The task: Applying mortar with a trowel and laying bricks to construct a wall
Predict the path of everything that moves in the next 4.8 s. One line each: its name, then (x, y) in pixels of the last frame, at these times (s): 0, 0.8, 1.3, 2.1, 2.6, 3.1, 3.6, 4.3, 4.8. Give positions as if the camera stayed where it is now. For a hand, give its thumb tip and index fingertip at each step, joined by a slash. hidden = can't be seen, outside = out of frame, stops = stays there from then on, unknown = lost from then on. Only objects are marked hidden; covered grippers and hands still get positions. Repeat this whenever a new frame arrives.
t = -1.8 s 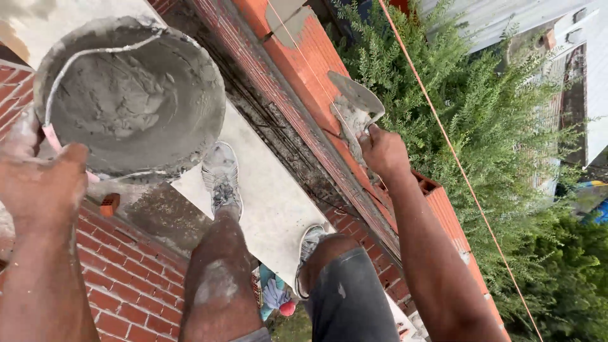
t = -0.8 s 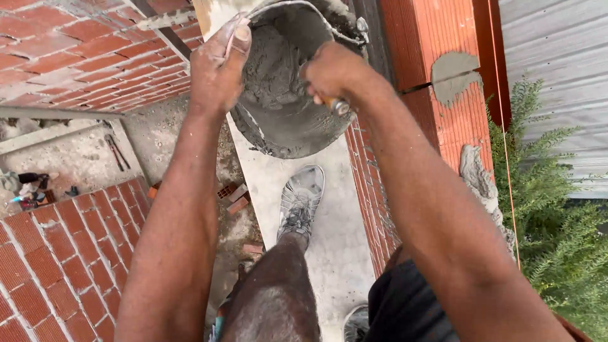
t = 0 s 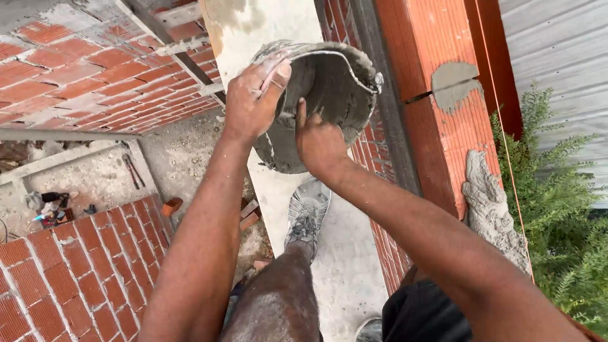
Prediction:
steel masonry trowel: (296, 90) (308, 100) (301, 106) (332, 87) (318, 111) (348, 128) (535, 186) (504, 153) outside
grey mortar bucket with pink handle grip: (313, 105) (309, 91) (313, 90) (315, 93) (315, 88) (274, 78) (265, 103) (213, 147) (48, 266)
left hand: (282, 59)/(281, 41) (283, 50)/(283, 34) (284, 53)/(284, 37) (316, 53)/(307, 37) (311, 68)/(306, 49) (224, 49)/(231, 43) (197, 146)/(193, 144) (200, 230)/(202, 232) (85, 300)/(112, 305)
right hand: (313, 130)/(305, 98) (339, 133)/(334, 103) (339, 132)/(327, 109) (351, 120)/(359, 99) (337, 141)/(341, 137) (357, 180)/(345, 179) (535, 227)/(528, 232) (511, 257)/(502, 250) outside

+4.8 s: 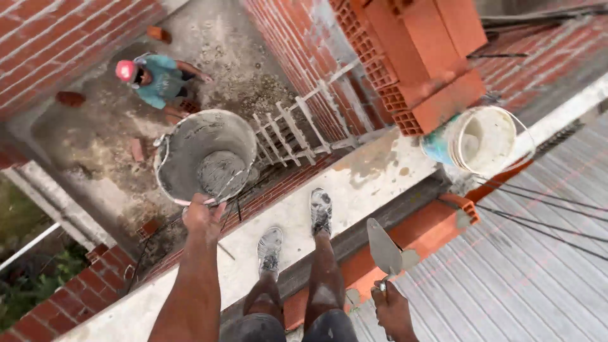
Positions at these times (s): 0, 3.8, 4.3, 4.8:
steel masonry trowel: (385, 255) hidden hidden outside

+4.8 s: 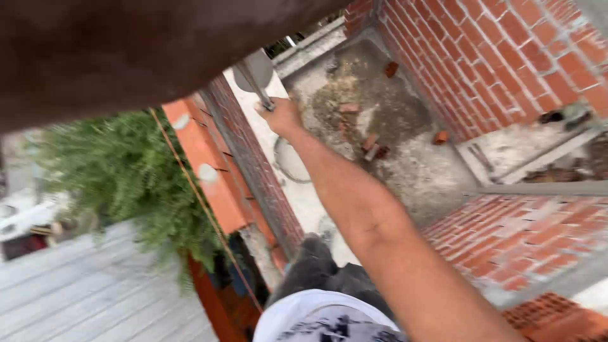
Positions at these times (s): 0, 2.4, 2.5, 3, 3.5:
steel masonry trowel: (255, 78) outside outside outside outside
left hand: (170, 99)/(166, 111) outside outside outside outside
right hand: (251, 95)/(258, 92) outside outside outside outside

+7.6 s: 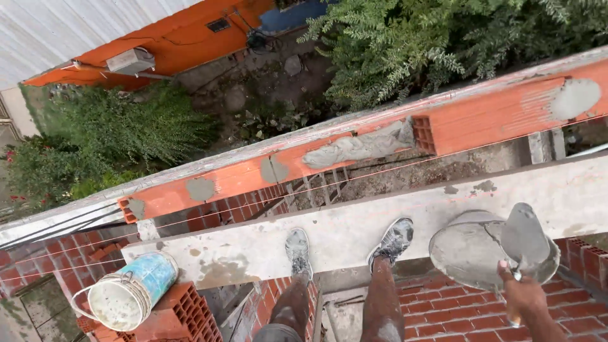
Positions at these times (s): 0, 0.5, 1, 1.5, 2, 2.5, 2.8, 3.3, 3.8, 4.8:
steel masonry trowel: (523, 242) (420, 225) (449, 239) (378, 249) (352, 231) (352, 212) (313, 160) (368, 226) (378, 223) (349, 236)
grey mortar bucket with bluish handle grip: (489, 252) (386, 233) (381, 224) stops
right hand: (497, 252)/(515, 266) (401, 248)/(420, 256) (430, 260)/(439, 288) (370, 265)/(374, 273) (351, 254)/(344, 260) (363, 232)/(366, 242) (329, 174)/(342, 168) (361, 250)/(368, 261) (379, 239)/(381, 223) (352, 259)/(355, 264)

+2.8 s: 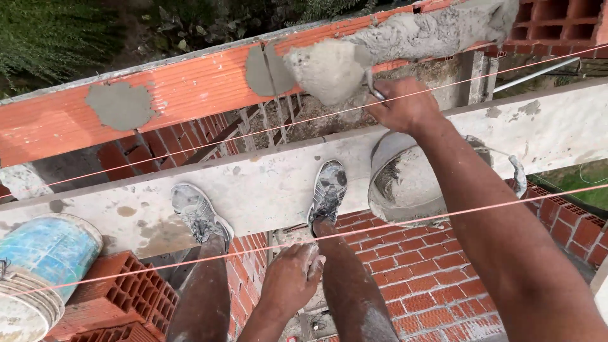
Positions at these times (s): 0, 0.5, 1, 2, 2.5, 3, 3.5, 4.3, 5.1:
steel masonry trowel: (337, 73) (423, 179) (418, 172) (385, 193) (265, 67) (420, 202) (390, 175) (305, 105) (217, 133)
left hand: (319, 262)/(312, 249) (325, 268)/(317, 259) (314, 280)/(314, 266) (317, 273)/(308, 258) (327, 261)/(319, 261) (320, 273)/(315, 264) (315, 277)/(313, 266) (324, 253)/(315, 258) (313, 257)/(312, 252)
right hand: (369, 98)/(382, 89) (413, 214)/(420, 228) (420, 194)/(421, 172) (392, 225)/(393, 230) (298, 89)/(311, 86) (419, 231)/(424, 235) (389, 198)/(382, 208) (343, 135)/(361, 143) (266, 164)/(278, 159)

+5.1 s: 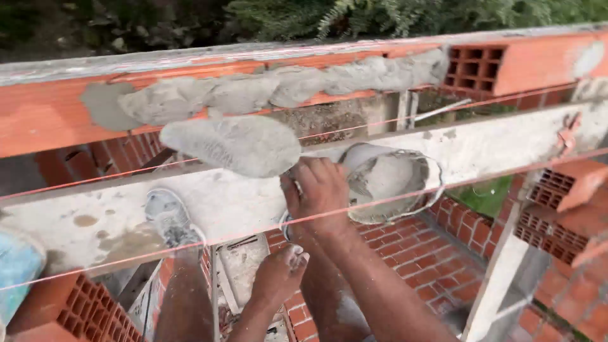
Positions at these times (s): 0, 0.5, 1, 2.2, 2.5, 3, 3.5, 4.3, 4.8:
steel masonry trowel: (249, 149) (411, 163) (401, 206) (229, 91) (117, 75) (170, 101) (400, 170) (357, 184) (347, 145)
left hand: (307, 256)/(303, 253) (306, 269)/(301, 260) (304, 266)/(302, 263) (308, 241)/(304, 239) (300, 234)/(298, 231) (291, 247)/(287, 249) (292, 262)/(288, 258) (296, 258)/(292, 253) (301, 236)/(296, 243)
right hand: (289, 175)/(299, 172) (408, 189)/(406, 192) (393, 224)/(394, 232) (264, 121)/(276, 108) (152, 90)/(171, 78) (190, 146)/(198, 135) (414, 192)/(423, 183) (358, 211)/(352, 219) (359, 182)/(361, 201)

